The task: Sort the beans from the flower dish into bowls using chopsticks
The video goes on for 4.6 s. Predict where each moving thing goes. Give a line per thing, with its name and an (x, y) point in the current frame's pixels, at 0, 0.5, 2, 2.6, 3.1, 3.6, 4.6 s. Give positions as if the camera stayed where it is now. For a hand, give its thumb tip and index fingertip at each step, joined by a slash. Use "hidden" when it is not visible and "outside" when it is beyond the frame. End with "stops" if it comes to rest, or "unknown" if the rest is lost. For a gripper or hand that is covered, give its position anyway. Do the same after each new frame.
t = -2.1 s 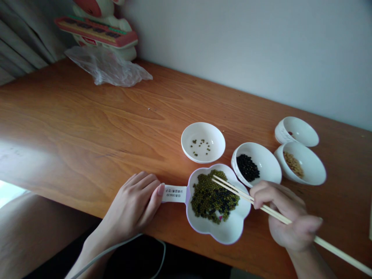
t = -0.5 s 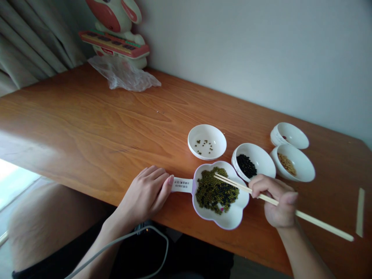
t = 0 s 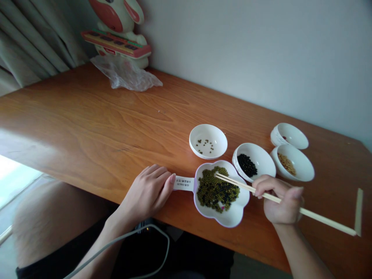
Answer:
pair of wooden chopsticks: (274, 198) (302, 181) (257, 147) (250, 151) (245, 157) (243, 159) (238, 161)
right hand: (300, 191)/(258, 200) outside/(290, 185) (237, 133)/(261, 164) (229, 135)/(258, 164) (224, 141)/(242, 173) unknown

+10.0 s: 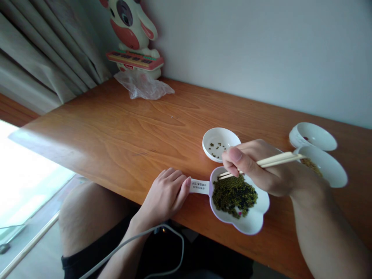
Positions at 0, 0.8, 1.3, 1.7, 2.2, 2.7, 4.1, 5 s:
pair of wooden chopsticks: (255, 166) (252, 165) (253, 172) (252, 169) (251, 169) (252, 171) (249, 170) (251, 172)
right hand: (229, 157)/(241, 176) (229, 154)/(240, 175) (221, 167)/(244, 181) (221, 163)/(245, 176) (223, 160)/(241, 177) (223, 160)/(242, 177) (218, 161)/(242, 176) (220, 164)/(243, 178)

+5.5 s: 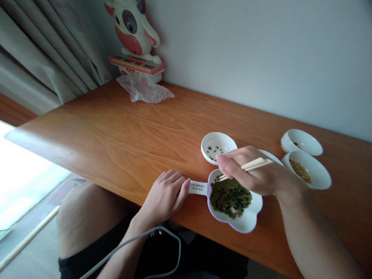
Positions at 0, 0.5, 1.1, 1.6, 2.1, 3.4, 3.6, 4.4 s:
pair of wooden chopsticks: (241, 169) (252, 169) (286, 154) (247, 169) (245, 168) stops
right hand: (216, 162)/(236, 176) (228, 158)/(242, 178) (284, 130)/(269, 162) (224, 160)/(238, 176) (222, 163)/(239, 177) (218, 162)/(237, 177) (218, 161)/(237, 177) (221, 159)/(236, 175)

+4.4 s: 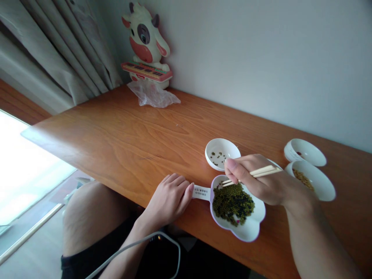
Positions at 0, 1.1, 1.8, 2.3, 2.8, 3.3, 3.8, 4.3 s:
pair of wooden chopsticks: (247, 176) (267, 173) (246, 178) (250, 176) (258, 176) (268, 177) (248, 177) (246, 178)
right hand: (226, 165)/(240, 182) (245, 156)/(254, 182) (224, 167)/(238, 184) (229, 163)/(241, 184) unknown

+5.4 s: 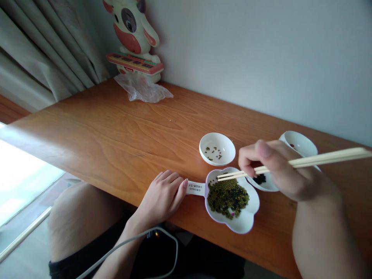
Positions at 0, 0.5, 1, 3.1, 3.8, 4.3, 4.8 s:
pair of wooden chopsticks: (277, 167) (291, 155) (251, 169) (290, 158) (252, 172) (245, 169) (240, 172)
right hand: (257, 147)/(257, 178) (299, 126)/(271, 162) (226, 156)/(238, 180) (297, 128)/(273, 166) (226, 159)/(239, 183) (219, 160)/(234, 179) (217, 161)/(231, 180)

